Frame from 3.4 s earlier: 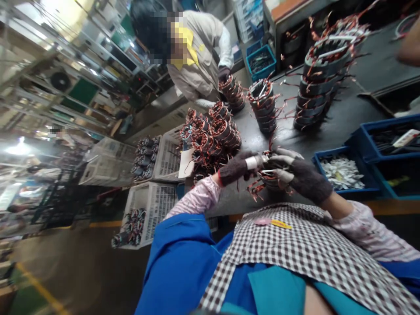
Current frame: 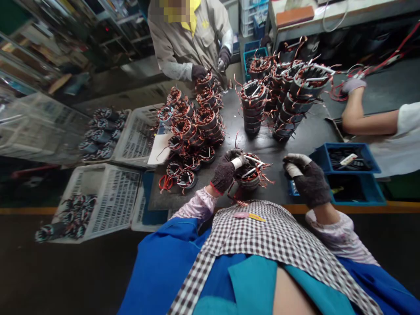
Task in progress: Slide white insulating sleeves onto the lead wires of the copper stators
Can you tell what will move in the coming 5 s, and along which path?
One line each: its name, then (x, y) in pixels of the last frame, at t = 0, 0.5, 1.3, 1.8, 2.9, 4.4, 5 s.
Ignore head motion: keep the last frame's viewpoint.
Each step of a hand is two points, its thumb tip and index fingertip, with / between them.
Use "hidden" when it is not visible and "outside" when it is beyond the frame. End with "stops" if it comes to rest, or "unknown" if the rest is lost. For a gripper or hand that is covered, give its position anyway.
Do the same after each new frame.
copper-wound stator with lead wires: (249, 171) (250, 172) (252, 171) (253, 169) (258, 173) (255, 172) (250, 172)
left hand: (251, 157)/(240, 153) (258, 161)/(248, 158) (255, 158)/(248, 155) (257, 158)/(247, 157) (272, 159)/(258, 155) (254, 161)/(245, 154) (253, 159)/(238, 145)

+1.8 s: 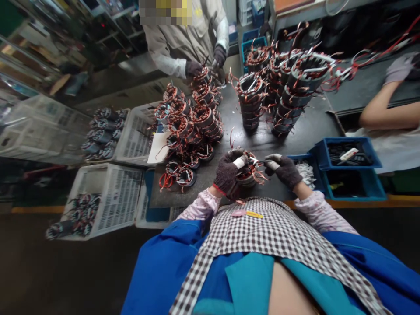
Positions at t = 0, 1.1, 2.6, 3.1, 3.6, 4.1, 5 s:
copper-wound stator with lead wires: (247, 170) (251, 173) (249, 173) (246, 172) (254, 175) (246, 172) (243, 172)
left hand: (251, 159)/(241, 157) (264, 159)/(252, 155) (248, 161)/(239, 154) (246, 159)/(233, 145) (258, 164)/(245, 148) (244, 157)/(233, 144) (249, 158)/(233, 143)
right hand: (262, 165)/(264, 164) (261, 157)/(255, 150) (266, 167)/(268, 163) (256, 169)/(260, 171) (262, 166)/(261, 165) (268, 175)/(268, 174) (256, 177)/(255, 177)

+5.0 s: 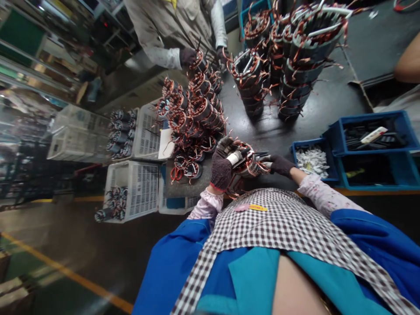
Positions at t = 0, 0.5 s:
right hand: (259, 165)/(259, 165) (274, 165)/(273, 160)

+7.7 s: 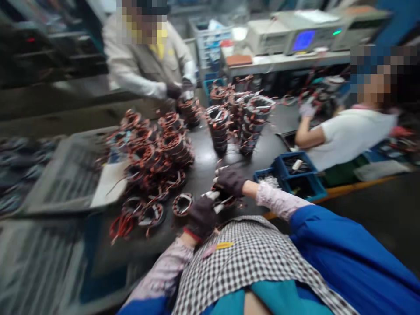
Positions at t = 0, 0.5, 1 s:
copper-wound stator with lead wires: (222, 198) (226, 197) (230, 195)
left hand: (217, 205)/(219, 196) (212, 200)/(217, 199) (217, 189)/(216, 176)

